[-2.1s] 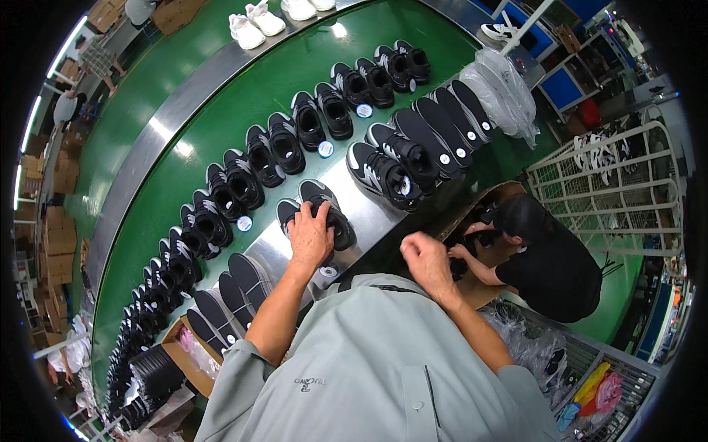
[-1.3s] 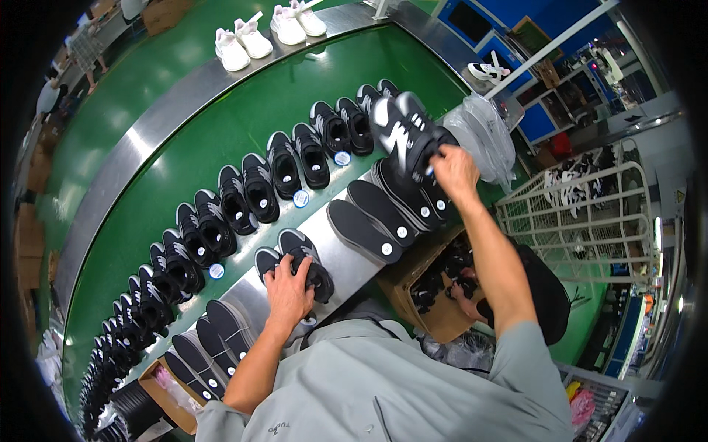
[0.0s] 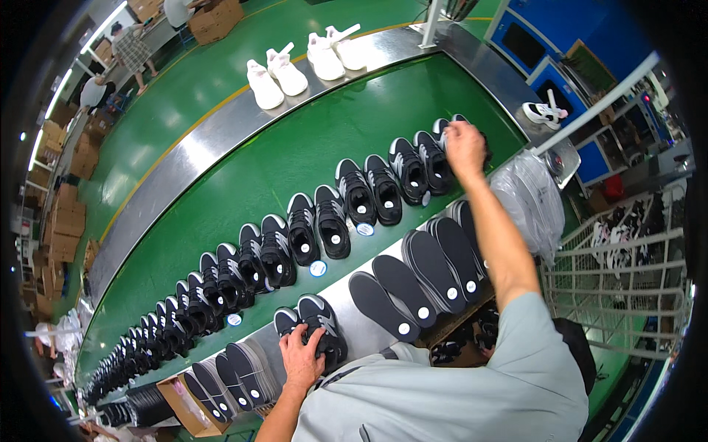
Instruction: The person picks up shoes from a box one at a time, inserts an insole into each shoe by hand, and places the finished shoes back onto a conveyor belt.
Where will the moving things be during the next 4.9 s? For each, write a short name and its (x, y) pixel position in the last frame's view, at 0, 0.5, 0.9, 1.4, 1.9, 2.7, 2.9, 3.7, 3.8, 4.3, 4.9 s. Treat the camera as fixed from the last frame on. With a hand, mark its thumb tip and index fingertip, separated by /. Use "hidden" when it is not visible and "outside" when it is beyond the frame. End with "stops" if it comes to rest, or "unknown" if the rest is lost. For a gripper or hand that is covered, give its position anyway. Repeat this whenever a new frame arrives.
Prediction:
pair of black and grey sneakers: (311, 334) (311, 334) (311, 334) (311, 334) (319, 325) (297, 337) (297, 336) (302, 329) stops
pair of black and grey sneakers: hidden (518, 342) (518, 342) (514, 354) (469, 346) (439, 273) (439, 257) stops
left hand: (321, 358)/(323, 332) (323, 342)/(323, 318) (347, 350)/(352, 334) (387, 369)/(392, 359) (336, 346)/(328, 321) (306, 350)/(311, 335) (306, 351)/(311, 333) outside outside (358, 358)/(373, 337) (349, 335)/(351, 309)
right hand: (448, 134)/(450, 133) (335, 368)/(334, 362) (534, 386)/(536, 382) (531, 367)/(535, 351) (494, 366)/(500, 361) (454, 304)/(465, 301) (455, 278)/(465, 277) (391, 373)/(391, 369) (393, 374)/(393, 370) (413, 368)/(413, 365) (414, 375)/(415, 374)

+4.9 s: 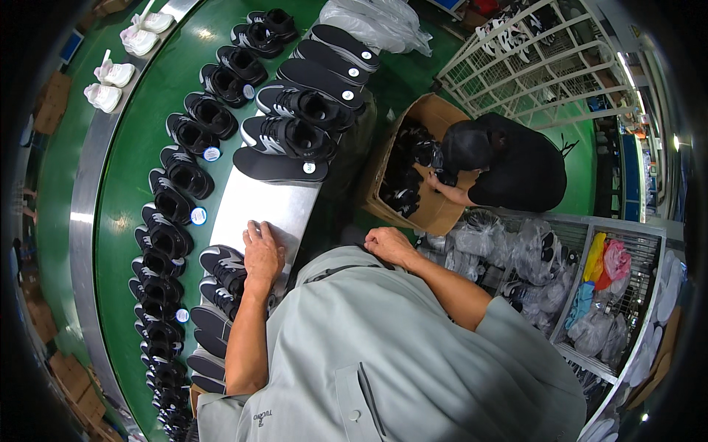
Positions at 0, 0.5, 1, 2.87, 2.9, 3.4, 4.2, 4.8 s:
pair of black and grey sneakers: hidden (441, 161) (441, 161) (327, 42) (325, 43) (322, 51) (287, 15) (280, 22)
left hand: (279, 250)/(262, 226) (278, 248)/(262, 222) (277, 249)/(262, 221) (289, 238)/(265, 214) (288, 237)/(265, 214) (269, 196)/(250, 186) (277, 203)/(257, 191) (271, 195)/(252, 185)
right hand: (366, 246)/(368, 244) (365, 247)/(367, 244) (444, 180)/(445, 174) (358, 47)/(365, 43) (357, 47)/(363, 43) (358, 57)/(365, 51) (310, 16)/(314, 13) (354, 77)/(353, 76)

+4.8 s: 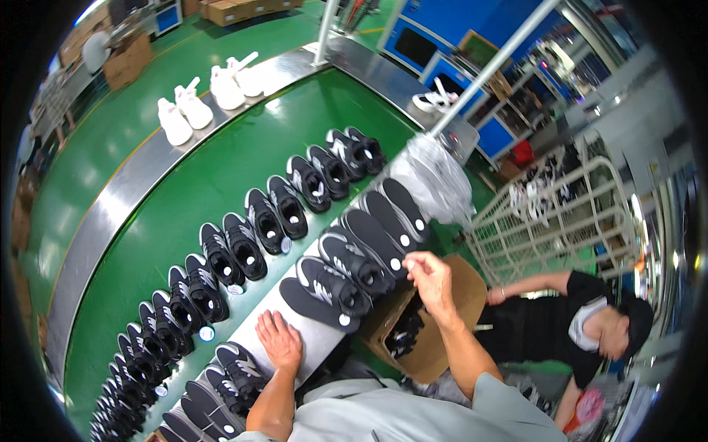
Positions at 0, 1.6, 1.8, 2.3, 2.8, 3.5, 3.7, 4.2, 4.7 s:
right hand: (407, 263)/(406, 259) (378, 408)/(377, 409) (380, 408)/(379, 407) (383, 403)/(383, 401) (385, 403)/(385, 403) (385, 403)/(385, 402) (390, 397)/(387, 398) (417, 375)/(415, 373) (422, 369)/(421, 368)

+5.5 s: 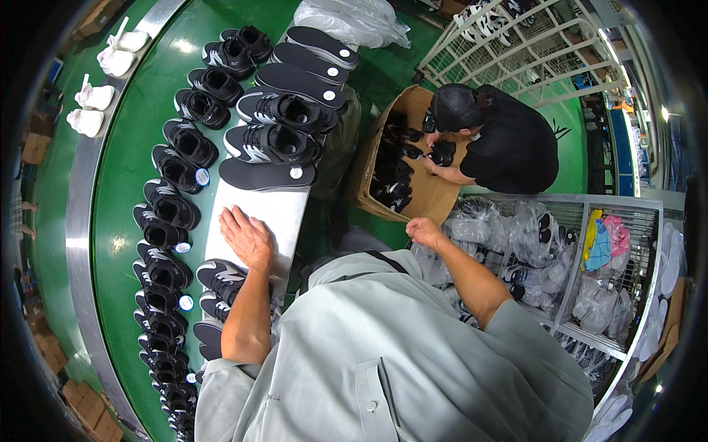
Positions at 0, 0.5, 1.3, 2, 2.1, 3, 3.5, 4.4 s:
pair of black and grey sneakers: (441, 152) (441, 152) (442, 146) (437, 115) (406, 86) (260, 21) (250, 37) (250, 37)
left hand: (252, 220)/(233, 207) (252, 219)/(233, 206) (250, 221)/(231, 208) (257, 223)/(239, 211) (258, 222)/(239, 211) (270, 225)/(250, 211) (263, 221)/(244, 208) (249, 206)/(233, 194)
right hand: (406, 231)/(404, 231) (402, 233)/(401, 232) (466, 142)/(464, 133) (468, 111)/(463, 102) (445, 89)/(439, 78) (277, 15)/(283, 11) (288, 11)/(292, 8) (413, 268)/(408, 267)

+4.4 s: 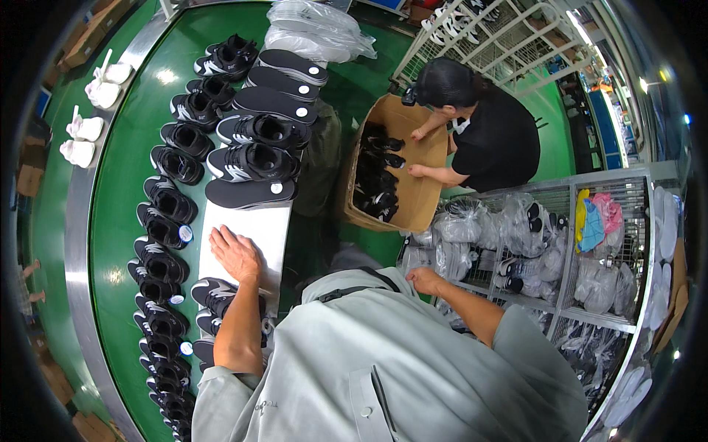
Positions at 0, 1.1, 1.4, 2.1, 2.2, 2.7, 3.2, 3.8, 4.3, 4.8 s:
right hand: (411, 282)/(406, 282) (406, 273)/(400, 273) (404, 274)/(401, 274) (400, 276)/(399, 271) (401, 275)/(399, 270) (404, 266)/(400, 266) (406, 248)/(408, 247) (403, 250)/(403, 251) (398, 251)/(399, 252) (399, 238)/(400, 238)

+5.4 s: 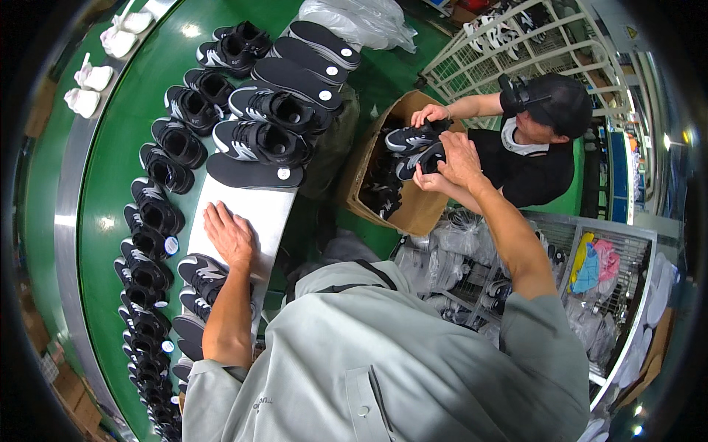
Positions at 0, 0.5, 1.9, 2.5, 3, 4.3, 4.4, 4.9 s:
pair of black and grey sneakers: (420, 149) (418, 154) (263, 18) (245, 25) stops
pair of black and grey sneakers: hidden hidden hidden hidden (408, 129) (453, 145) (449, 146) (326, 7)
left hand: (235, 218)/(218, 203) (235, 222)/(218, 205) (252, 225)/(232, 208) (241, 226)/(222, 209) (237, 213)/(219, 198) (234, 210)/(220, 194) (229, 206)/(215, 191) (235, 198)/(214, 192)
right hand: (444, 162)/(443, 136) (440, 147)/(440, 145) (279, 15)/(286, 12) (221, 103)/(218, 107) (437, 439)/(422, 430) (479, 148)/(477, 143) (472, 146)/(472, 142) (372, 5)/outside

